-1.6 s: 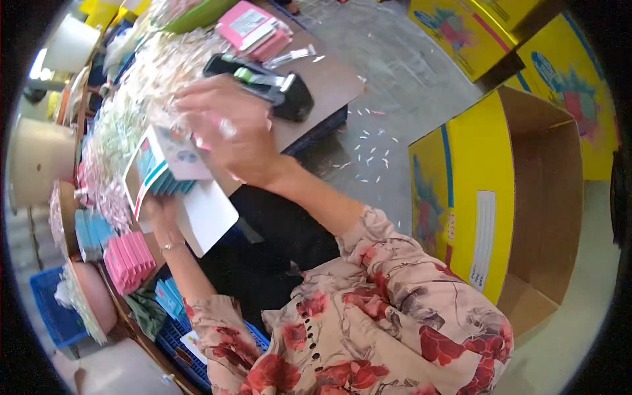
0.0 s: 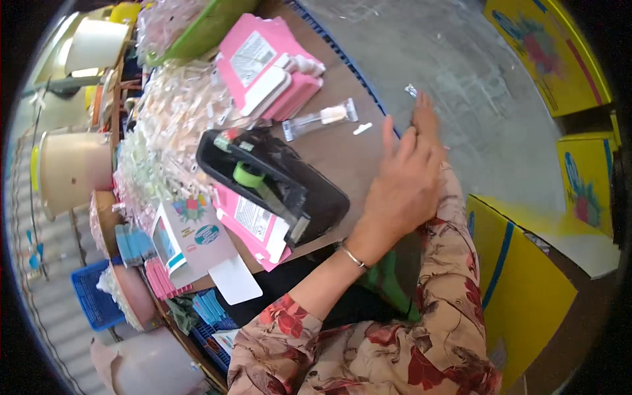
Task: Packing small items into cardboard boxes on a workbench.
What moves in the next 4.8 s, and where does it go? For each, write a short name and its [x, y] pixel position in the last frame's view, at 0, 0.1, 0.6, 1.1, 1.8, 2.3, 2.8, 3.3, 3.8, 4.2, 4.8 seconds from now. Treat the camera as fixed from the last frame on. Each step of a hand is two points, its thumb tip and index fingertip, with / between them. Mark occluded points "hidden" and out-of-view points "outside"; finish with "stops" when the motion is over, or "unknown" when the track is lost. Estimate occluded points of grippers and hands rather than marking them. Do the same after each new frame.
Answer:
white cardboard display box with window: [196, 242] [196, 242] [196, 242] [196, 242] [196, 242] [196, 242] [225, 226] [225, 229] [229, 213] [230, 205] [249, 195]
stack of blue packs: [168, 249] [168, 249] [168, 249] [168, 249] [168, 249] [168, 249] [218, 228] [212, 228] [222, 213] [224, 210] [214, 227]
small clear wrapped sachet: [412, 92] [480, 101] [455, 100] [380, 106] hidden hidden hidden hidden hidden hidden hidden
left hand: [443, 184]/[437, 154] [493, 198]/[495, 163] [481, 194]/[479, 170] [460, 283]/[480, 268] [352, 308]/[350, 305] [263, 288]/[259, 280] [262, 208]/[231, 200] [250, 219]/[221, 187] [225, 201]/[219, 171] [229, 205]/[213, 169] [214, 273]/[201, 262]
right hand: [423, 157]/[426, 145] [473, 117]/[475, 108] [471, 168]/[473, 167] [442, 76]/[435, 56] outside [206, 121]/[222, 106] [247, 191]/[254, 163] [226, 179]/[244, 146] [213, 157]/[212, 127] [214, 158]/[224, 116] [217, 165]/[208, 125]

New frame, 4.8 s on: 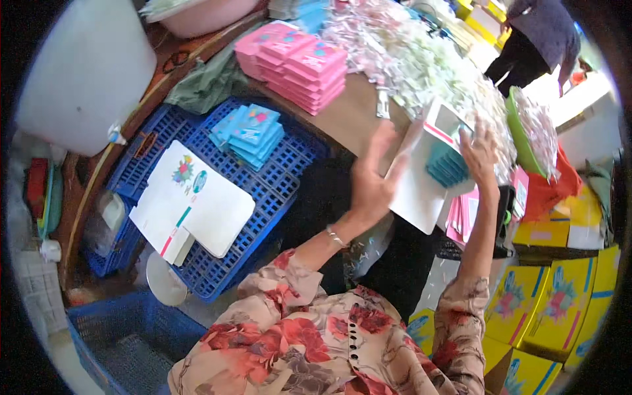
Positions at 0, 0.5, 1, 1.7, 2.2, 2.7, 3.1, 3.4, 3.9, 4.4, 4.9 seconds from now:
white cardboard display box with window: [436, 158] [450, 154] [450, 154] [450, 154] [450, 154] [450, 154] [450, 154] [438, 144] [423, 138] [424, 132] [421, 131]
stack of pink packs: [317, 75] [327, 76] [329, 83] [342, 101] [331, 105] [345, 101] [353, 142] [417, 179] [403, 154] [396, 145] [400, 142]
left hand: [405, 157]/[384, 122] [299, 60]/[302, 70] [321, 80]/[303, 84] [343, 128]/[311, 74] [342, 129]/[303, 71] [345, 132]/[312, 71] [344, 160]/[310, 104] [411, 181]/[407, 168] [409, 150]/[399, 145] [402, 137]/[378, 143] [401, 139]/[383, 137]
right hand: [460, 131]/[478, 120] [332, 42]/[338, 54] [336, 62]/[333, 71] [366, 123]/[381, 81] [328, 90]/[328, 71] [376, 66]/[357, 70] [421, 102]/[412, 78] [476, 160]/[483, 145] [439, 161]/[449, 126] [443, 141]/[446, 121] [439, 144]/[441, 123]

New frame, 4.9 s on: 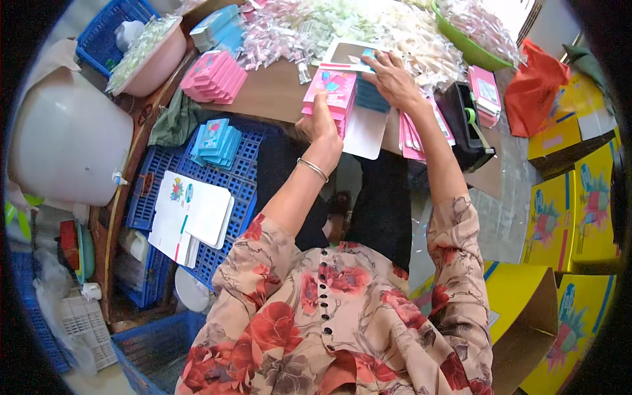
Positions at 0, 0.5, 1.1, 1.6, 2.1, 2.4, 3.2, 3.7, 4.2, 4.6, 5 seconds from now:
white cardboard display box with window: [357, 81] [357, 80] [363, 81] [370, 79] [361, 73] [360, 80] [353, 77] [342, 78] [342, 75] [361, 69] [369, 68]
stack of pink packs: [331, 97] [329, 96] [332, 94] [334, 92] [326, 87] [322, 90] [316, 87] [310, 91] [309, 89] [321, 87] [330, 78]
left hand: [323, 93]/[316, 100] [323, 88]/[311, 103] [325, 87]/[318, 100] [325, 86]/[316, 105] [315, 83]/[309, 103] [313, 84]/[305, 103] [312, 83]/[298, 103] [308, 81]/[297, 96] [296, 82]/[299, 85] [312, 81]/[304, 99] [321, 75]/[309, 100]
right hand: [365, 81]/[359, 63] [365, 85]/[365, 57] [368, 92]/[370, 58] [399, 54]/[406, 51] [377, 44]/[408, 32] [343, 46]/[361, 44] [343, 46]/[360, 40] [338, 46]/[357, 43] [341, 38]/[357, 28] [366, 87]/[367, 86] [377, 87]/[380, 88]

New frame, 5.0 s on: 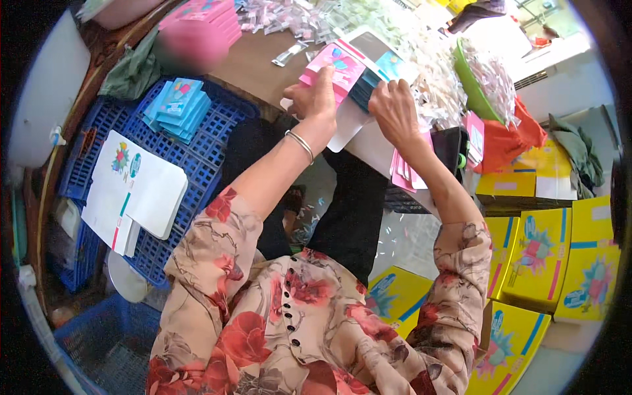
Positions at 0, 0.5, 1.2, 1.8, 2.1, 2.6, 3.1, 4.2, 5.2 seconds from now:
white cardboard display box with window: [367, 71] [370, 70] [372, 67] [369, 69] [374, 70] [376, 68] [380, 73] [381, 83] [367, 81]
left hand: [329, 67]/[298, 87] [328, 59]/[295, 82] [333, 57]/[296, 74] [330, 51]/[298, 72] [330, 53]/[299, 77] [328, 52]/[297, 76] [341, 61]/[301, 69] [344, 73]/[318, 72] [340, 104]/[287, 54]
right hand: [382, 101]/[384, 103] [365, 105]/[366, 102] [365, 105]/[366, 109] [348, 103]/[350, 105] [349, 100]/[353, 104] [348, 102]/[349, 97] [392, 34]/[398, 44] [387, 40]/[391, 52] [373, 36]/[379, 51]

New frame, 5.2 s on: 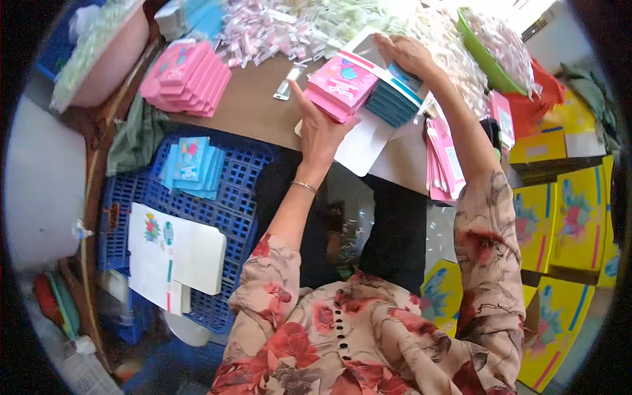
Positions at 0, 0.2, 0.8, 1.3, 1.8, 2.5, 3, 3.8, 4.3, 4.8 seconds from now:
white cardboard display box with window: [380, 87] [374, 84] [382, 84] [381, 79] [384, 80] [370, 80] [351, 103] [357, 106] [368, 94] [367, 102]
stack of blue packs: [394, 99] [394, 99] [394, 99] [394, 99] [394, 99] [391, 95] [366, 120] [377, 131] stops
stack of pink packs: [342, 87] [336, 92] [343, 89] [350, 82] [344, 87] [352, 62] [337, 87] [376, 81] [386, 71] [391, 86]
left hand: [359, 124]/[287, 84] [328, 114]/[257, 102] [314, 82]/[292, 76] [367, 92]/[348, 74] [296, 97]/[283, 96] [340, 62]/[301, 78] [286, 140]/[261, 144] [368, 29]/[345, 13] [374, 130]/[342, 90] [338, 117]/[306, 84]
right hand: [374, 37]/[383, 49] [373, 35]/[386, 55] [400, 52]/[411, 50] [392, 101]/[395, 97] [401, 35]/[401, 44] [378, 47]/[396, 61] [377, 69]/[390, 78] [391, 143]/[392, 151] [367, 103]/[364, 65] [378, 83]/[367, 70]

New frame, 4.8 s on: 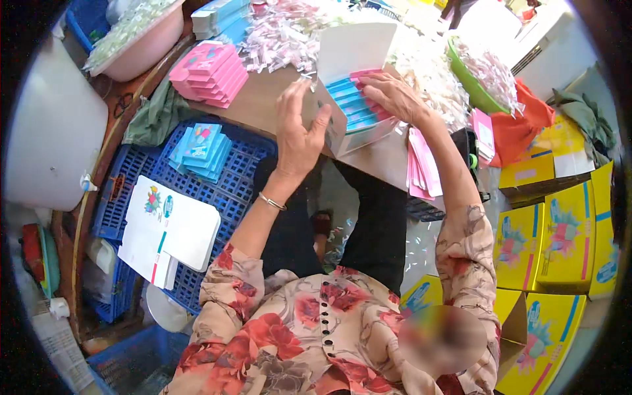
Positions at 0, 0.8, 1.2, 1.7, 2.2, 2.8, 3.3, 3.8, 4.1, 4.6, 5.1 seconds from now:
white cardboard display box with window: [357, 107] [357, 108] [356, 106] [367, 96] [345, 106] [338, 112] [343, 115] [348, 107] [350, 113] [352, 110] [355, 111]
stack of blue packs: [350, 105] [343, 99] [333, 98] [354, 94] [344, 102] [339, 136] stops
stack of pink packs: [377, 93] [377, 101] [374, 94] [383, 98] [366, 103] [369, 137] stops
left hand: [330, 109]/[308, 83] [328, 68]/[330, 75] [300, 64]/[324, 74] [335, 83]/[328, 73] [318, 92]/[310, 74] [308, 92]/[317, 84] [317, 126]/[313, 90] [331, 123]/[337, 88] [341, 127]/[347, 96] [350, 114]/[350, 96] [343, 116]/[349, 104]
right hand: [367, 90]/[360, 82] [391, 78]/[396, 69] [337, 112]/[344, 89] [402, 87]/[395, 87] [381, 95]/[392, 81] [364, 103]/[359, 86] [345, 124]/[347, 92] [362, 125]/[361, 88] [370, 131]/[369, 96] [385, 118]/[380, 97] [390, 117]/[381, 106]

